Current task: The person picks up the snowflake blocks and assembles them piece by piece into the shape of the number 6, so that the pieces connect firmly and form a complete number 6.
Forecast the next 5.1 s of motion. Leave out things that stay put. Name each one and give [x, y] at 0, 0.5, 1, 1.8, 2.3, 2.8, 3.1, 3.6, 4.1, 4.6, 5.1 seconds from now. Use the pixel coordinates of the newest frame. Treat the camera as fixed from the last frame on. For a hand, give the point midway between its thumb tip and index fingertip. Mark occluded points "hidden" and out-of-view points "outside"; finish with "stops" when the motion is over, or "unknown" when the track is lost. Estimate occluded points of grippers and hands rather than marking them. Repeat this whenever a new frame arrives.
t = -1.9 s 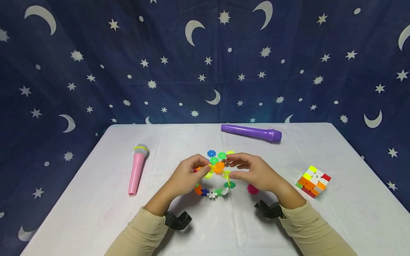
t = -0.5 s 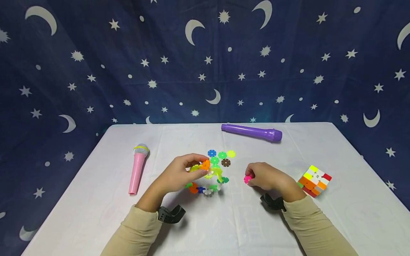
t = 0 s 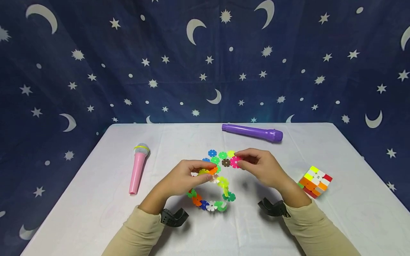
multicolored snowflake block assembly: [211, 191] [211, 191] [209, 189] [203, 184] [201, 183] [201, 184] [203, 186] [207, 190] [207, 192] [205, 194] [208, 191]
pink snowflake block: [235, 162] [225, 168] [222, 172] [212, 164] [208, 159] [208, 160] [209, 161] [213, 165] stops
yellow snowflake block: [231, 154] [231, 154] [231, 154] [231, 154] [235, 159] [239, 163] [237, 159] [224, 161] stops
left hand: [215, 173] [217, 174] [219, 177] [210, 165] [206, 158] [207, 161] [208, 162] [213, 167] stops
right hand: [238, 162] [228, 169] [224, 171] [234, 158] [236, 160] [239, 162] [238, 161] [228, 162] [227, 162] stops

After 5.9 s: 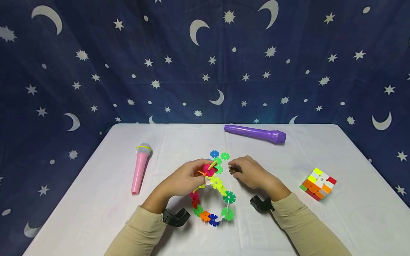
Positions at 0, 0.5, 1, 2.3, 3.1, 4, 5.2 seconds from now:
multicolored snowflake block assembly: [212, 193] [210, 193] [210, 192] [208, 197] [204, 190] [209, 191] [211, 195]
pink snowflake block: [209, 170] [206, 170] [205, 172] [209, 175] [202, 166] [198, 174] [204, 177]
yellow snowflake block: [213, 165] [211, 164] [210, 162] [216, 170] [210, 161] [201, 163] [207, 167]
brown snowflake block: [233, 170] [236, 171] [234, 160] [221, 162] [214, 154] [204, 157] [210, 160]
green snowflake block: [218, 170] [218, 170] [218, 170] [218, 170] [218, 170] [224, 168] [226, 156]
left hand: [212, 172] [215, 167] [213, 165] [219, 172] [213, 163] [203, 163] [209, 162]
right hand: [233, 170] [238, 171] [234, 160] [225, 162] [227, 157] [226, 176] [230, 159]

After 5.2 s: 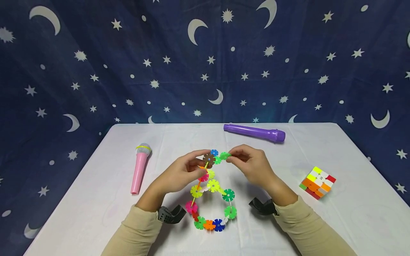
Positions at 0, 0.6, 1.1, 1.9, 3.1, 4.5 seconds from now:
multicolored snowflake block assembly: [210, 194] [210, 199] [209, 200] [207, 202] [207, 200] [196, 193]
pink snowflake block: [203, 176] [205, 180] [205, 181] [203, 181] [204, 181] [185, 174]
brown snowflake block: [209, 160] [213, 163] [213, 164] [213, 163] [213, 163] [190, 158]
green snowflake block: [225, 156] [223, 158] [221, 159] [222, 158] [221, 160] [197, 154]
left hand: [208, 162] [212, 165] [212, 165] [211, 165] [213, 165] [191, 158]
right hand: [229, 159] [229, 160] [228, 161] [229, 159] [225, 161] [214, 180]

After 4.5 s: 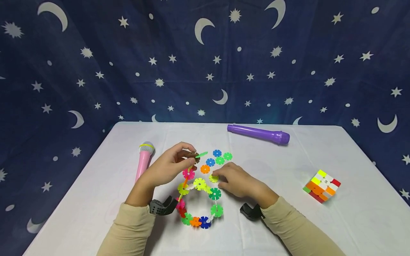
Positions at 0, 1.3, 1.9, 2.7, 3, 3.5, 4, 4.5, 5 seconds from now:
multicolored snowflake block assembly: [199, 193] [201, 195] [202, 199] [205, 198] [205, 194] [207, 191] [207, 194] stops
pink snowflake block: [188, 174] [193, 176] [196, 183] [200, 180] [200, 176] [198, 174] [197, 177] [193, 177] [196, 181]
brown snowflake block: [194, 158] [198, 160] [202, 165] [206, 163] [206, 160] [202, 157] [201, 160] hidden hidden
green snowflake block: [201, 154] [207, 158] [211, 163] [215, 163] [215, 159] [210, 153] [208, 156] [200, 157] [204, 158]
yellow snowflake block: [214, 178] [225, 163] [224, 161] [226, 161] [225, 157] [218, 150] [217, 152] [209, 152] [213, 153]
green snowflake block: [228, 156] [228, 156] [228, 156] [228, 156] [228, 156] [228, 156] [233, 164] [236, 167] [229, 151]
left hand: [195, 158] [204, 161] [207, 167] [210, 166] [209, 162] [205, 160] [203, 163] [200, 161] [208, 157]
right hand: [217, 180] [226, 164] [227, 161] [228, 161] [227, 157] [229, 163] [232, 165] [235, 166] [233, 154]

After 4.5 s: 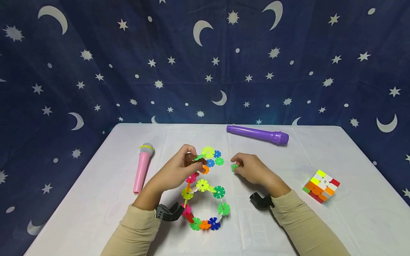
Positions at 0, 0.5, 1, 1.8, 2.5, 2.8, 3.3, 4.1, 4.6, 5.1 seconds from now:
pink snowflake block: [192, 178] [195, 181] [195, 182] [194, 184] [194, 184] [194, 184] [194, 187] [192, 186] [190, 183] [190, 183]
green snowflake block: [199, 157] [203, 158] [205, 160] [205, 162] [205, 162] [204, 162] [204, 164] hidden hidden hidden
yellow snowflake block: [208, 152] [212, 153] [213, 156] [214, 158] [213, 158] [213, 159] [213, 160] [209, 158] [206, 156] [206, 157]
green snowflake block: [235, 167] [228, 151] [225, 154] [224, 155] [223, 156] [224, 155] [222, 158] [219, 155] [215, 153] [215, 152]
left hand: [199, 161] [207, 157] [212, 158] [212, 159] [212, 159] [212, 159] [213, 161] [210, 157] [207, 154] [207, 154]
right hand: [235, 167] [232, 154] [230, 157] [230, 156] [230, 158] [229, 155] [226, 159] [227, 154] [221, 171] [221, 173]

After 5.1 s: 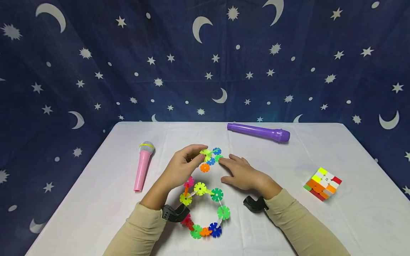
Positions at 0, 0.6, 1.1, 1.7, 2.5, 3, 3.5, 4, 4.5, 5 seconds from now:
pink snowflake block: [190, 182] [189, 183] [189, 183] [188, 185] [188, 186] [187, 187] [184, 183] [184, 183] [181, 184] [178, 186]
yellow snowflake block: [206, 155] [205, 155] [205, 156] [205, 158] [205, 160] [205, 160] [198, 153] [200, 155] [195, 154] [191, 155]
green snowflake block: [215, 151] [214, 151] [214, 152] [215, 155] [214, 157] [213, 159] [205, 149] [206, 150] [202, 151] [198, 151]
green snowflake block: [219, 159] [219, 158] [226, 170] [226, 154] [223, 154] [222, 157] [213, 144] [214, 145] [210, 146] [205, 147]
blue snowflake block: [211, 161] [211, 161] [211, 161] [211, 161] [211, 161] [211, 161] [211, 161] [211, 161] [217, 167] [227, 166]
right hand: [221, 171] [221, 163] [224, 171] [230, 150] [226, 153] [224, 155] [221, 157] [213, 172] [217, 172] [224, 169]

